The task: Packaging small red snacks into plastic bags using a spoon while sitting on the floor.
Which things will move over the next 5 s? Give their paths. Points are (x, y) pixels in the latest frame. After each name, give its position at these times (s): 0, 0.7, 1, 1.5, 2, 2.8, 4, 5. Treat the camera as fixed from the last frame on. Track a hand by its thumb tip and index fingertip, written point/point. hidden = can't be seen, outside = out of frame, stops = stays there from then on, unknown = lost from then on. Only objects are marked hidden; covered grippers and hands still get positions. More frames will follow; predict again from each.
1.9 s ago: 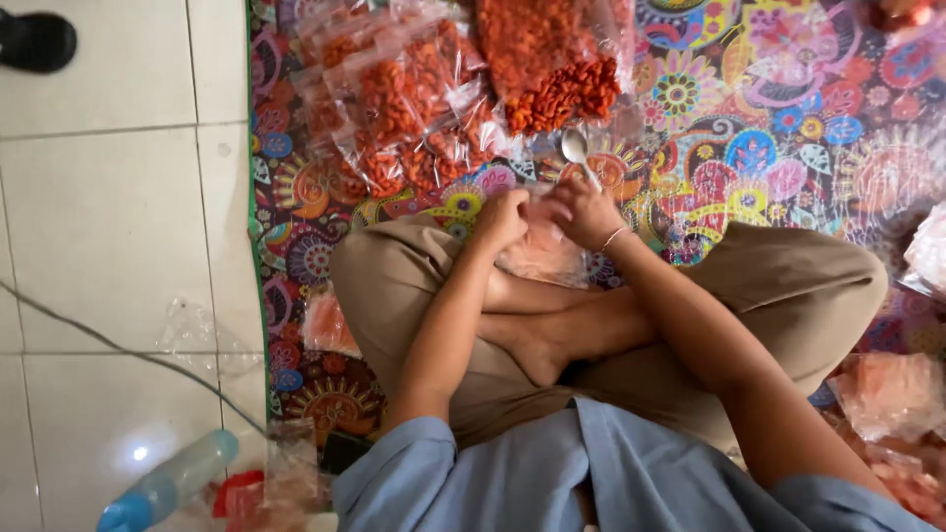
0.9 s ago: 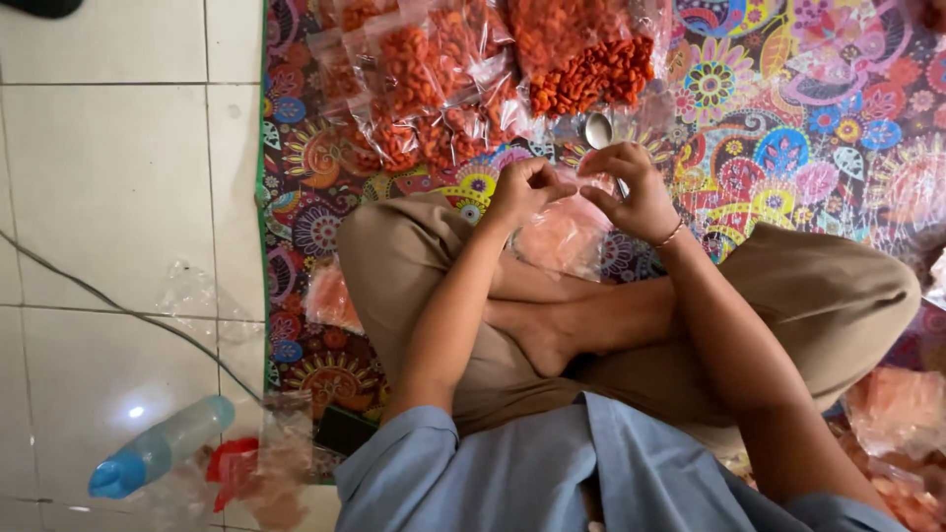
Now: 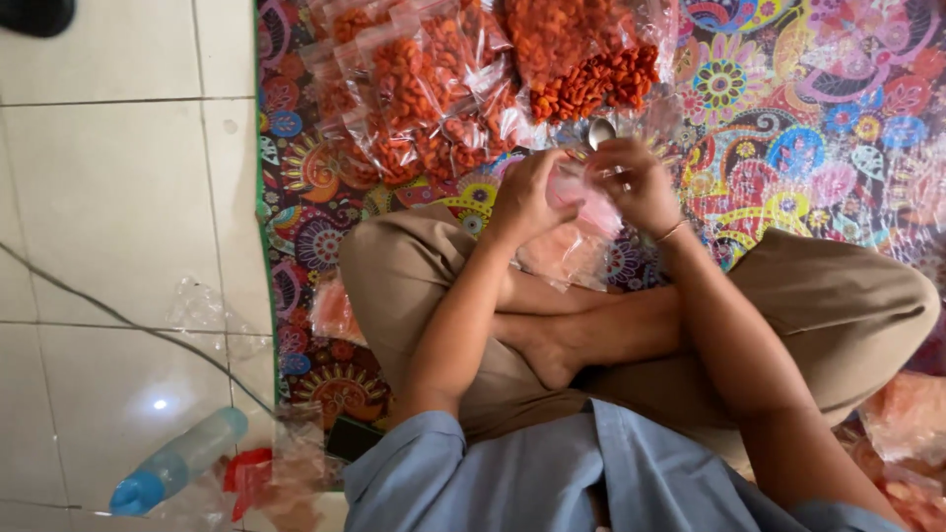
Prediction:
metal spoon: (603, 139) (625, 141) (614, 163) (648, 129) (646, 130) (633, 120) (631, 128) (643, 122)
small clear zip bag: (571, 189) (539, 185) (544, 185) stops
left hand: (579, 207)/(568, 152) (549, 197)/(531, 158) (556, 199)/(539, 157) (559, 204)/(547, 160) stops
right hand: (598, 174)/(588, 162) (646, 172)/(643, 163) (611, 180)/(613, 183) (665, 150)/(666, 142) (678, 132)/(678, 131) (676, 133)/(675, 135) (670, 131)/(667, 135) (688, 134)/(681, 131)

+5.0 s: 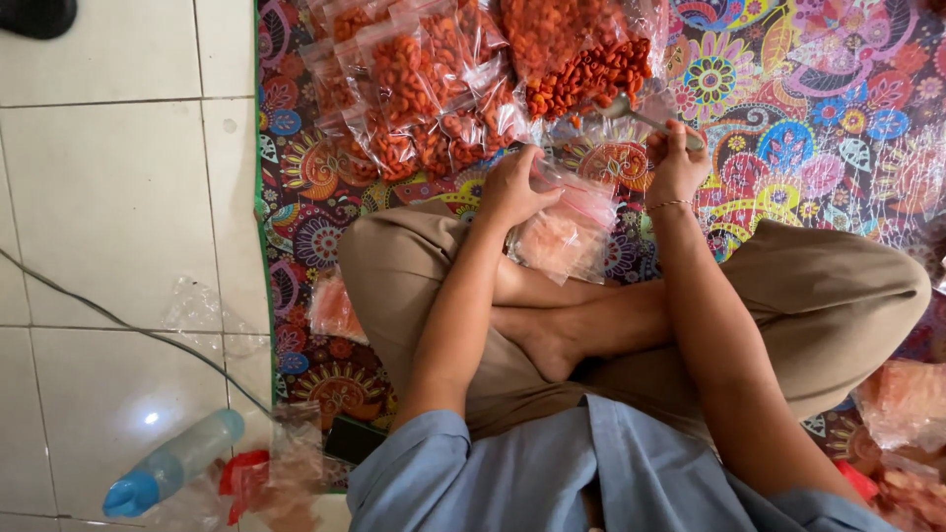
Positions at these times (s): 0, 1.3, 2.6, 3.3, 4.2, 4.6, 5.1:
metal spoon: (636, 115) (604, 134) (616, 115) (609, 140) (592, 134) (632, 114) (614, 122)
left hand: (560, 197)/(542, 159) (562, 204)/(543, 162) (548, 198)/(546, 146) (552, 184)/(534, 143) (555, 191)/(538, 148) (558, 187)/(534, 137) (561, 192)/(539, 153)
right hand: (680, 125)/(673, 123) (641, 129)/(636, 133) (661, 127)/(650, 124) (667, 132)/(653, 134) (632, 129)/(630, 133) (673, 120)/(667, 122) (644, 130)/(638, 127)

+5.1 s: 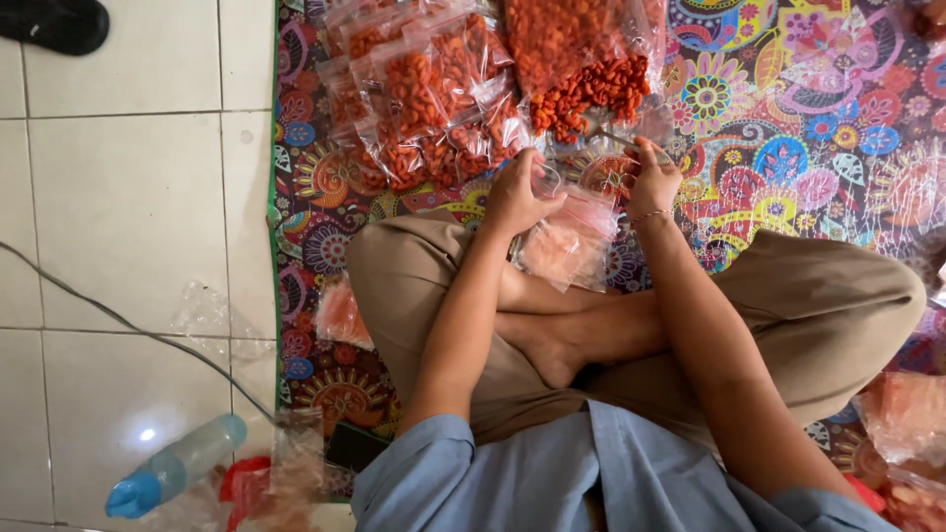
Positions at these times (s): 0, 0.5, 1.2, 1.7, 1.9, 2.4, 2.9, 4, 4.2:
metal spoon: (615, 136) (603, 153) (598, 147) (600, 145) (593, 155) (621, 141) (612, 143) (597, 100) (595, 94)
small clear zip bag: (547, 182) (542, 180) (543, 180) (543, 180) (540, 184) (548, 184) (553, 192) stops
left hand: (564, 201)/(543, 164) (563, 196)/(536, 161) (562, 196)/(537, 163) (560, 197)/(537, 162) (562, 198)/(535, 163) (566, 200)/(543, 167) (567, 211)/(547, 175) (564, 224)/(543, 186) (567, 223)/(547, 185)
right hand: (644, 143)/(638, 141) (656, 142)/(642, 143) (635, 143)/(629, 148) (643, 145)/(634, 147) (641, 143)/(630, 147) (658, 142)/(650, 140) (649, 150)/(642, 148) (589, 103)/(580, 93) (597, 125)/(588, 116)

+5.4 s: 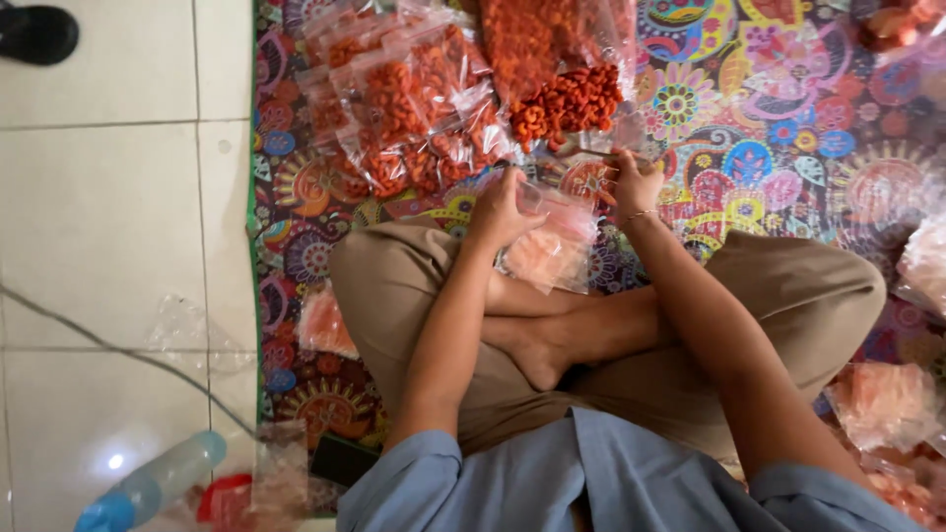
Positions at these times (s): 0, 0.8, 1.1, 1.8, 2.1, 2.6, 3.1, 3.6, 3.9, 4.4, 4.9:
metal spoon: (587, 151) (564, 172) (597, 144) (577, 145) (572, 148) (565, 170) (573, 147) (567, 149) (565, 148) (601, 157) (564, 153)
right hand: (623, 151)/(615, 152) (606, 154)/(593, 166) (635, 138)/(627, 143) (611, 142)/(605, 144) (611, 147)/(602, 148) (606, 145)/(593, 153) (608, 142)/(603, 146) (604, 148)/(595, 148) (606, 147)/(596, 147) (644, 142)/(631, 150) (606, 153)/(594, 156)

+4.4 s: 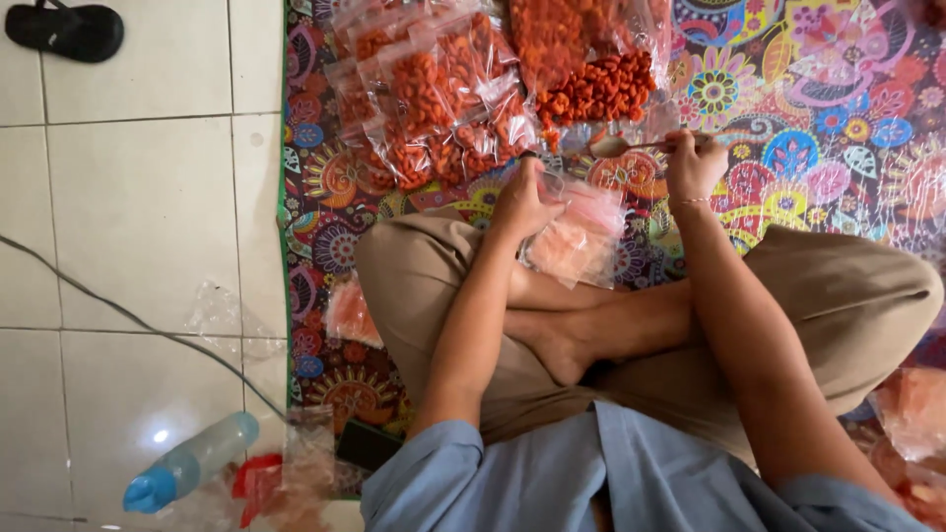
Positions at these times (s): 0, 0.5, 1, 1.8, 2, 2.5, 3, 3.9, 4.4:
metal spoon: (636, 145) (596, 140) (630, 143) (608, 139) (599, 148) (635, 143) (624, 150) (624, 88) (622, 87)
left hand: (564, 208)/(542, 170) (573, 210)/(546, 171) (568, 209)/(544, 171) (570, 200)/(543, 167) (572, 199)/(545, 166) (567, 209)/(538, 166) (579, 195)/(549, 159) (576, 204)/(555, 162) (581, 203)/(556, 159)
right hand: (682, 128)/(668, 137) (641, 141)/(628, 143) (679, 124)/(666, 133) (656, 126)/(640, 133) (640, 135)/(631, 144) (673, 143)/(661, 150) (680, 154)/(666, 158) (626, 108)/(616, 99) (630, 110)/(622, 102)

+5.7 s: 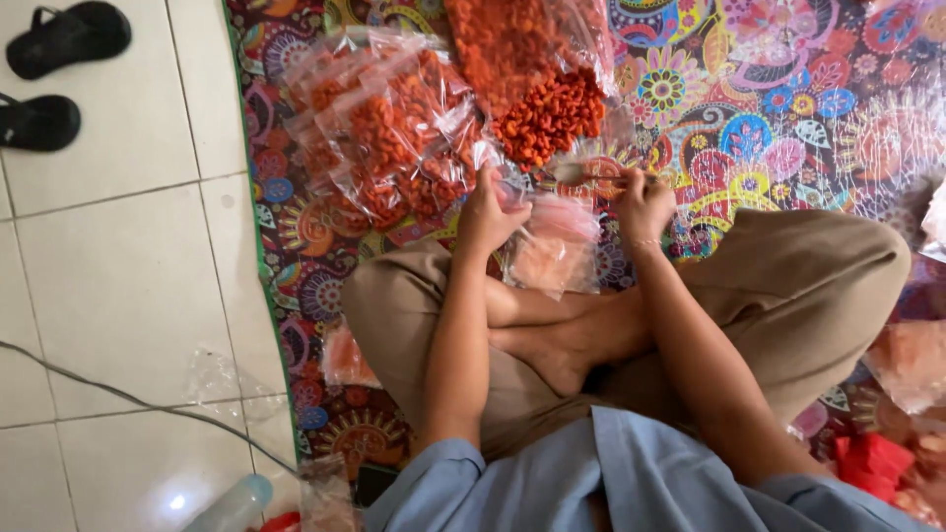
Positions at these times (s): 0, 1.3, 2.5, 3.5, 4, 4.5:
metal spoon: (594, 176) (561, 175) (563, 164) (617, 149) (594, 158) (590, 157)
left hand: (531, 211)/(495, 166) (539, 214)/(510, 183) stops
right hand: (635, 167)/(620, 182) (609, 155)/(591, 170) (601, 153)/(588, 160) (664, 134)/(647, 144) (637, 161)/(626, 163) (642, 151)/(625, 157)

